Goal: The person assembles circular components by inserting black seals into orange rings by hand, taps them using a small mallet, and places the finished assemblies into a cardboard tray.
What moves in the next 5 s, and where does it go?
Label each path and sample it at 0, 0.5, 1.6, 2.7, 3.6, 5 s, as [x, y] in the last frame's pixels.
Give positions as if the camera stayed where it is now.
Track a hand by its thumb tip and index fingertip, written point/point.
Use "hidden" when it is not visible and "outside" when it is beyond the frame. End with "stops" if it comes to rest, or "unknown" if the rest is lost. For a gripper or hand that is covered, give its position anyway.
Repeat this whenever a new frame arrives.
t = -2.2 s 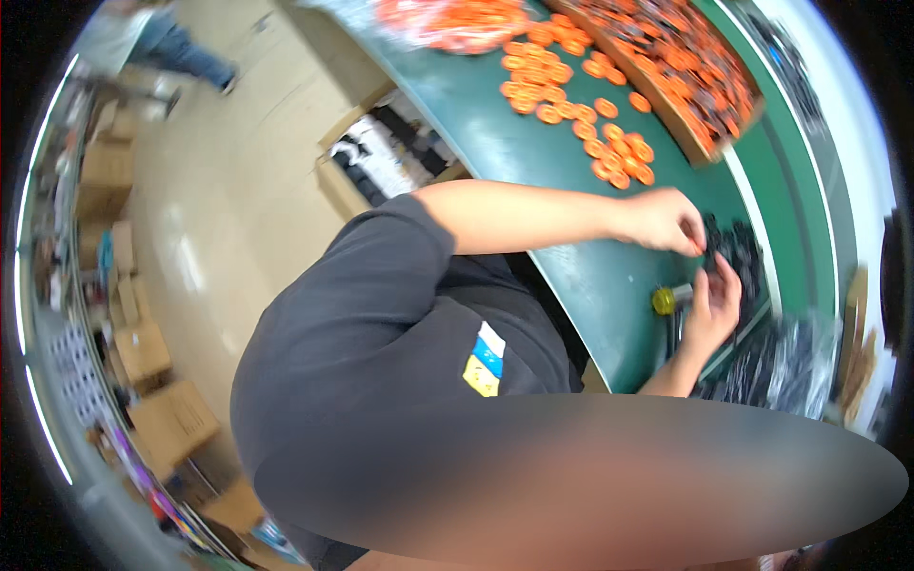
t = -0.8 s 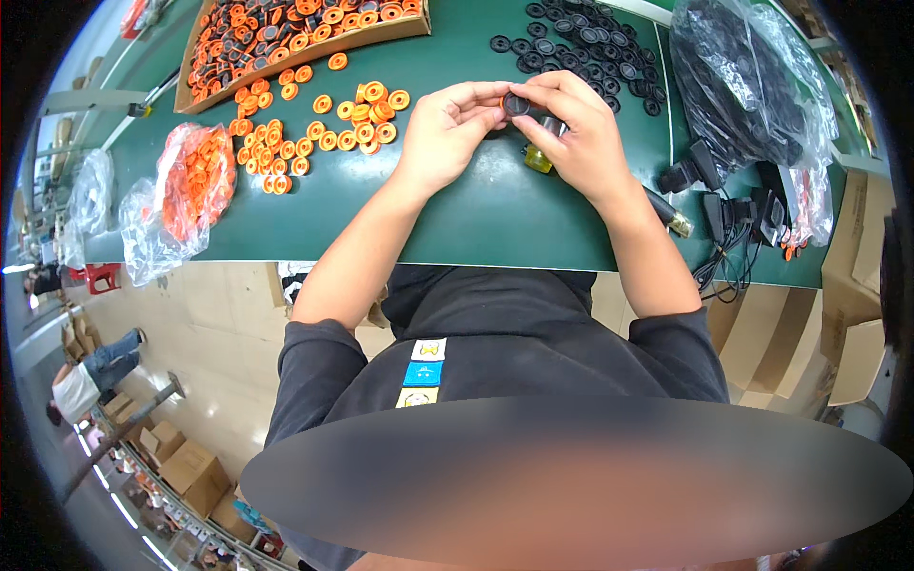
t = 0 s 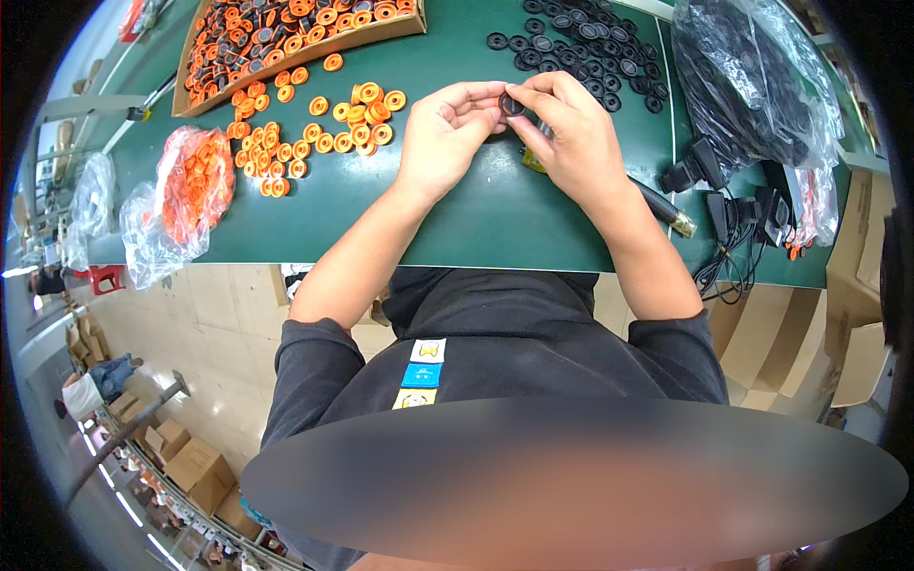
black round seal: [511, 103] [509, 98] [521, 102] [507, 135] [507, 135] hidden
orange ring: [507, 104] [508, 94] [519, 102] [507, 137] [507, 137] hidden
right hand: [515, 118]/[512, 90] [511, 110]/[514, 78] [527, 89]/[514, 95] [563, 166]/[549, 153] [566, 165]/[554, 152] [555, 155]/[582, 153]

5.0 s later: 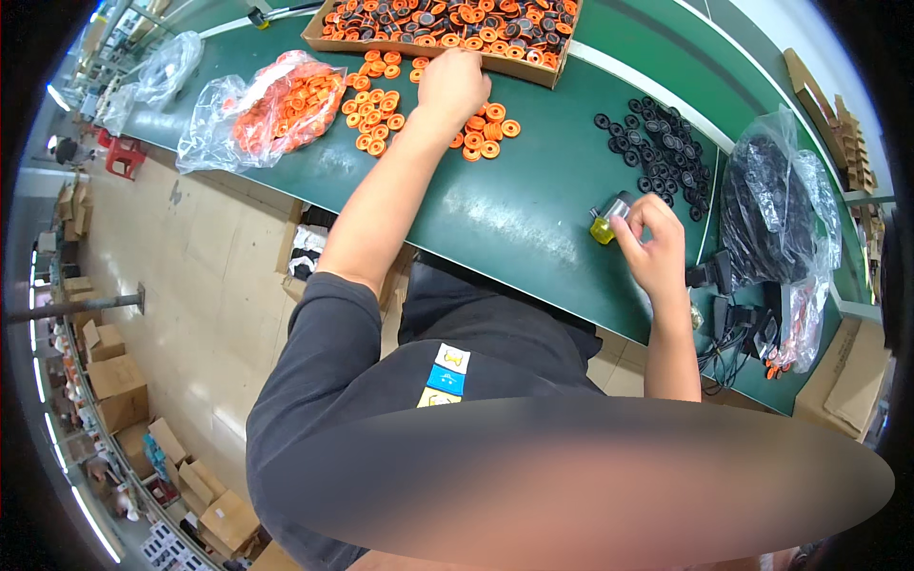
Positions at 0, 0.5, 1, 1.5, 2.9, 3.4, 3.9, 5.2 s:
black round seal: hidden hidden [602, 150] [608, 162] [596, 165] [591, 173] [593, 165] [600, 167]
orange ring: hidden [495, 70] [587, 146] [587, 157] [589, 167] [588, 174] [593, 165] [600, 168]
left hand: [483, 78]/[474, 69] [498, 75]/[499, 65] [585, 137]/[597, 136] [582, 157]/[593, 145] [585, 162]/[595, 154] [586, 163]/[591, 156] [589, 161]/[597, 153] [593, 158]/[596, 154]
right hand: [615, 225]/[636, 230] [605, 137]/[594, 120] [596, 162]/[600, 139] [601, 171]/[606, 143] [592, 176]/[603, 155] [589, 179]/[601, 160] [594, 168]/[597, 155] [596, 176]/[598, 155]

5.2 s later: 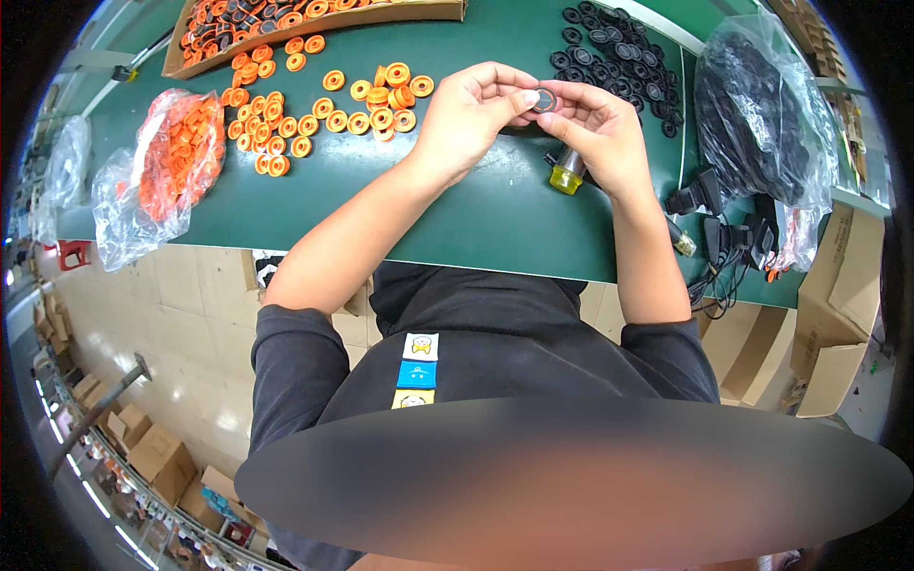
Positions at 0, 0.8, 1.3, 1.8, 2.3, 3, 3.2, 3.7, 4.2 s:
small mallet with yellow and black head: [570, 170] [570, 170] [597, 179] [563, 161] [561, 160] [586, 152] [573, 154] [564, 156] [564, 156]
black round seal: [544, 100] [546, 111] [526, 140] [526, 140] [526, 140] [526, 140] [522, 134] [510, 119] outside
orange ring: [544, 101] [546, 113] [527, 142] [527, 142] [527, 142] [527, 142] [521, 136] [507, 120] outside
left hand: [533, 94]/[536, 85] [536, 99]/[535, 91] [525, 119]/[524, 113] [515, 77]/[513, 79] [507, 66]/[505, 69] [512, 86]/[518, 67] [514, 132]/[536, 103] [511, 135]/[514, 112] outside
right hand: [543, 114]/[539, 86] [538, 126]/[533, 94] [613, 199]/[619, 185] [585, 180]/[577, 152] [583, 184]/[573, 153] [600, 171]/[594, 142] [584, 173]/[579, 151] [589, 150]/[595, 106] [561, 116]/[561, 91]

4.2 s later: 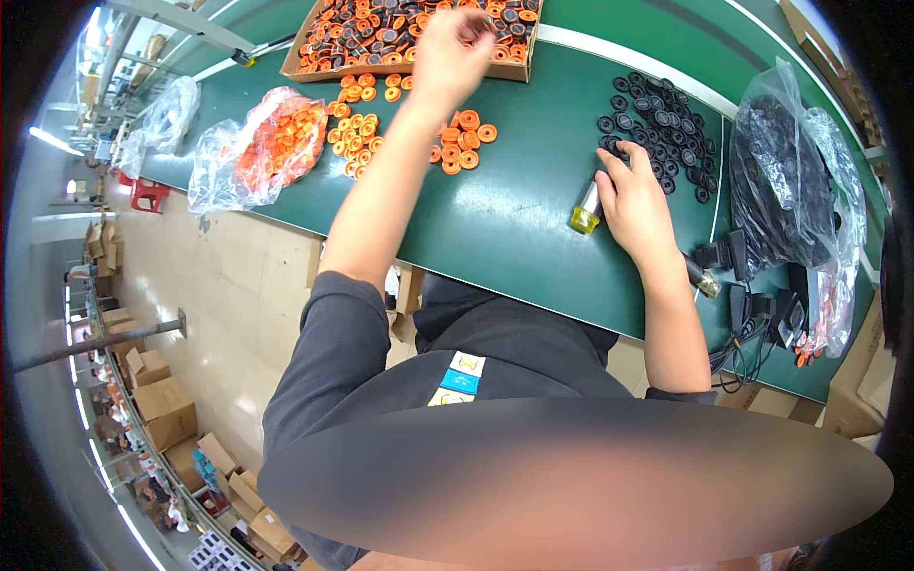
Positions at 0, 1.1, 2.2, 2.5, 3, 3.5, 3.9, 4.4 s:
black round seal: hidden [630, 154] [606, 163] [603, 164] [605, 168] [598, 171] stops
orange ring: hidden [564, 124] [589, 161] [589, 163] [594, 169] stops
left hand: [492, 38]/[481, 16] [555, 130]/[564, 117] [588, 172]/[597, 150] [588, 173]/[599, 152] [586, 178]/[599, 156] stops
right hand: [601, 175]/[604, 152] [625, 156]/[618, 137] [600, 175]/[606, 144] [602, 178]/[602, 149] [599, 180]/[606, 150] [595, 185]/[599, 157] stops

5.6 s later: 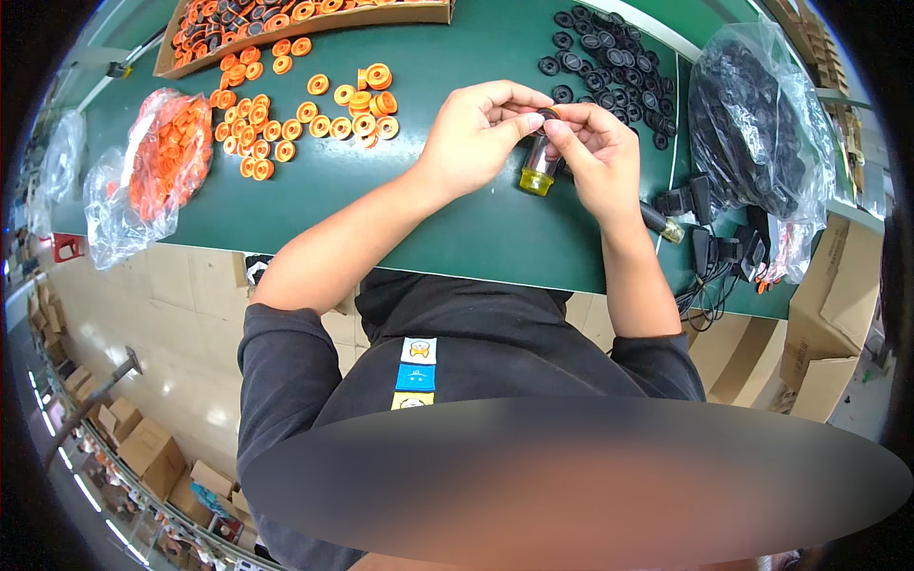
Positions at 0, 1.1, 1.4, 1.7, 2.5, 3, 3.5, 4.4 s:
small mallet with yellow and black head: [546, 163] [575, 191] [550, 166] [550, 156] [554, 168] [581, 173] [556, 162] [556, 162]
black round seal: [546, 116] [516, 135] [516, 135] [516, 135] [516, 135] [527, 130] [522, 112] hidden
orange ring: [546, 116] [513, 138] [513, 138] [513, 138] [513, 138] [523, 133] [520, 114] hidden
left hand: [538, 120]/[546, 105] [525, 95]/[530, 94] [526, 88]/[535, 86] [517, 75]/[525, 72] [509, 82]/[511, 72] [529, 146]/[527, 124] [521, 125]/[520, 106] [394, 76]/[380, 60]
right hand: [547, 123]/[545, 111] [590, 198]/[573, 181] [569, 162]/[549, 161] [570, 154]/[549, 150] [573, 168]/[549, 161] [580, 180]/[570, 162] [563, 125]/[562, 97] [539, 124]/[541, 103]

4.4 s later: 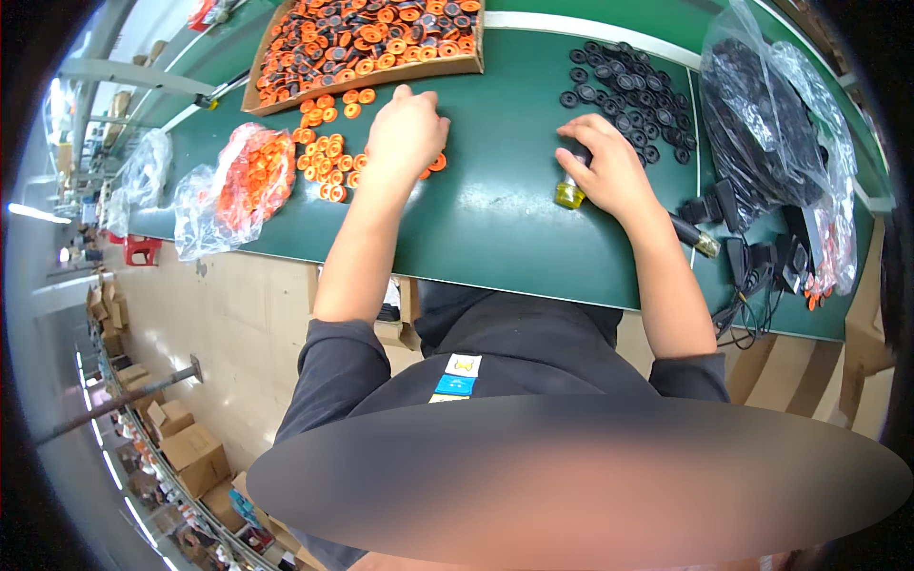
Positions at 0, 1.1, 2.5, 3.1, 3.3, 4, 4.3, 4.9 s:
black round seal: hidden [611, 135] [574, 138] [573, 139] [571, 141] [565, 148] stops
orange ring: hidden [559, 133] [562, 140] [562, 139] [561, 141] [560, 148] stops
left hand: [442, 121]/[430, 108] [557, 137]/[567, 122] [562, 146]/[570, 129] [561, 148]/[568, 129] [559, 148]/[568, 128] [551, 153]/[565, 133] [552, 153]/[566, 133] [557, 142]/[563, 130]
right hand: [564, 153]/[566, 135] [603, 143]/[602, 120] [575, 151]/[578, 131] [574, 154]/[575, 130] [572, 157]/[573, 131] [567, 161]/[561, 133] stops

